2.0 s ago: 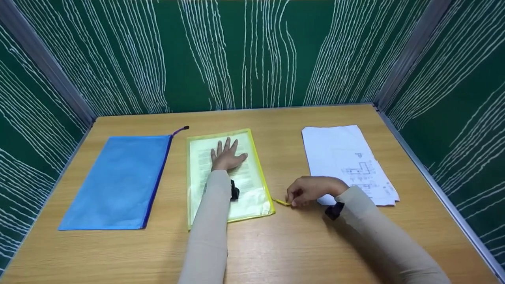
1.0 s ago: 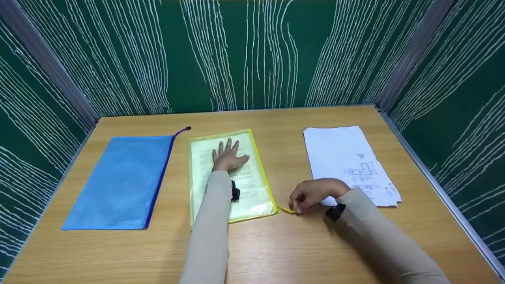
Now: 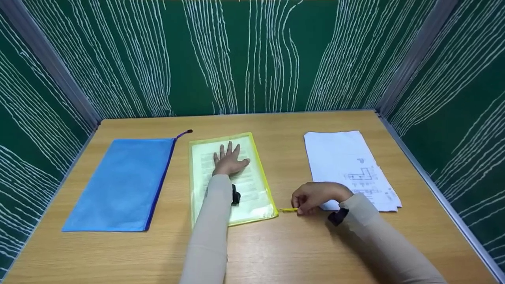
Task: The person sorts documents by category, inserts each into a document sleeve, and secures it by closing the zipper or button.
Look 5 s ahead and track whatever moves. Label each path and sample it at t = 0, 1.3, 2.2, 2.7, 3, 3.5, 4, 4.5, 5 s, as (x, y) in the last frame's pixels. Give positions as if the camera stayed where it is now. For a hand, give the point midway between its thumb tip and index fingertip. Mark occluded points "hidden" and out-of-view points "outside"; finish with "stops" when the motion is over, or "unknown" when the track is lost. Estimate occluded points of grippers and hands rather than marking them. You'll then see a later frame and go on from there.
yellow zip document sleeve: (232, 179) (229, 179) (229, 179) (229, 179) (228, 180) (227, 182) (228, 183) (233, 181) (247, 176)
left hand: (254, 150) (239, 145) (204, 150) (198, 155) (198, 157) (200, 161) (203, 165) (210, 162) (223, 158)
right hand: (308, 211) (301, 194) (288, 164) (280, 166) (276, 169) (274, 172) (270, 174) (277, 171) (291, 166)

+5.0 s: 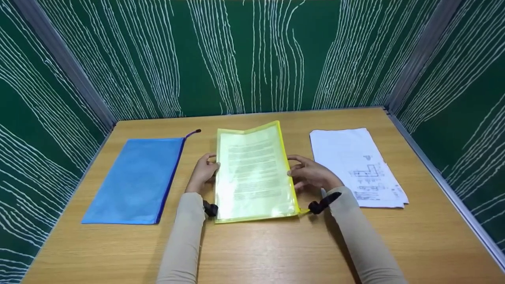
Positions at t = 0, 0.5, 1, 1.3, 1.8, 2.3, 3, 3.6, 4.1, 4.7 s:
yellow zip document sleeve: (252, 174) (266, 171) (275, 171) stops
left hand: (229, 156) (239, 154) (248, 156) (250, 157) (252, 161) (252, 161) (240, 156) (205, 156) (189, 163) (185, 169)
right hand: (296, 164) (308, 163) (317, 165) (319, 166) (319, 167) (320, 168) (324, 160) (352, 150) (375, 155) (381, 161)

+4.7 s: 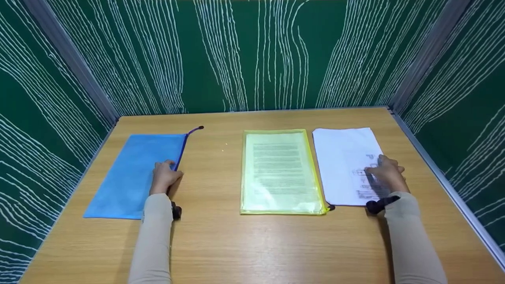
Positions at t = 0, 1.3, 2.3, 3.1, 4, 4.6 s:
blue zip document sleeve: (140, 175) (144, 176) (150, 177) (174, 175) (194, 172) (207, 171)
white papers with technical drawing: (356, 166) (355, 164) hidden (338, 160) (337, 161) (334, 162)
left hand: (188, 165) (188, 166) (192, 164) (217, 162) (232, 157) (246, 155)
right hand: (384, 161) (398, 159) unknown

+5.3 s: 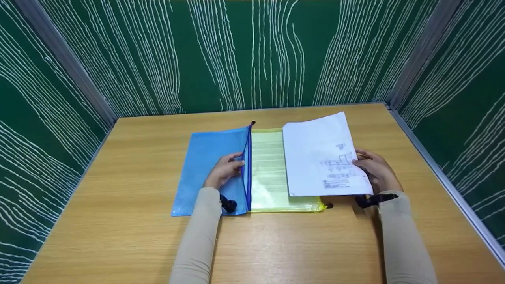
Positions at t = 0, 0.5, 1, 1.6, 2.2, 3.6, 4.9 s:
white papers with technical drawing: (323, 156) (311, 157) (298, 156) (290, 157) (283, 157) (278, 161) (275, 163)
right hand: (361, 154) (350, 152) (335, 151) (327, 151) (321, 146) (313, 152) (300, 157)

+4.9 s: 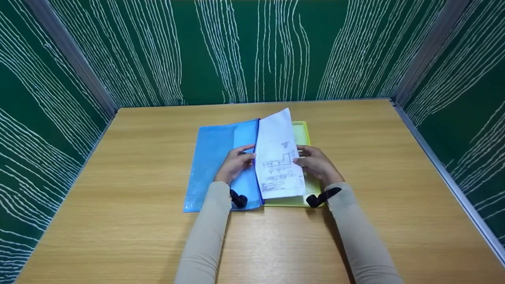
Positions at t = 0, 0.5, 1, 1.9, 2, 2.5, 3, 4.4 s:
white papers with technical drawing: (277, 157) (276, 157) (275, 158) (272, 158) (271, 158) (268, 159) (266, 159) (261, 164)
right hand: (303, 152) (302, 149) (301, 151) (289, 154) (288, 154) (282, 155) (277, 155) (270, 160)

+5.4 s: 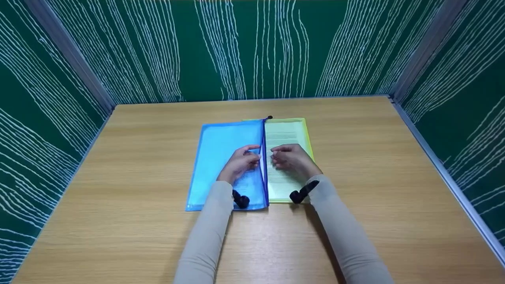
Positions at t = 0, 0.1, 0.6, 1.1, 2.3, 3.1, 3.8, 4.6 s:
blue zip document sleeve: (230, 164) (230, 164) (229, 164) (230, 165) hidden hidden (230, 175) (230, 174)
left hand: (271, 149) (272, 150) (266, 142) (264, 134) unknown
right hand: (282, 152) (284, 151) (291, 145) (292, 137) (285, 126) (275, 124) (283, 126) (290, 131)

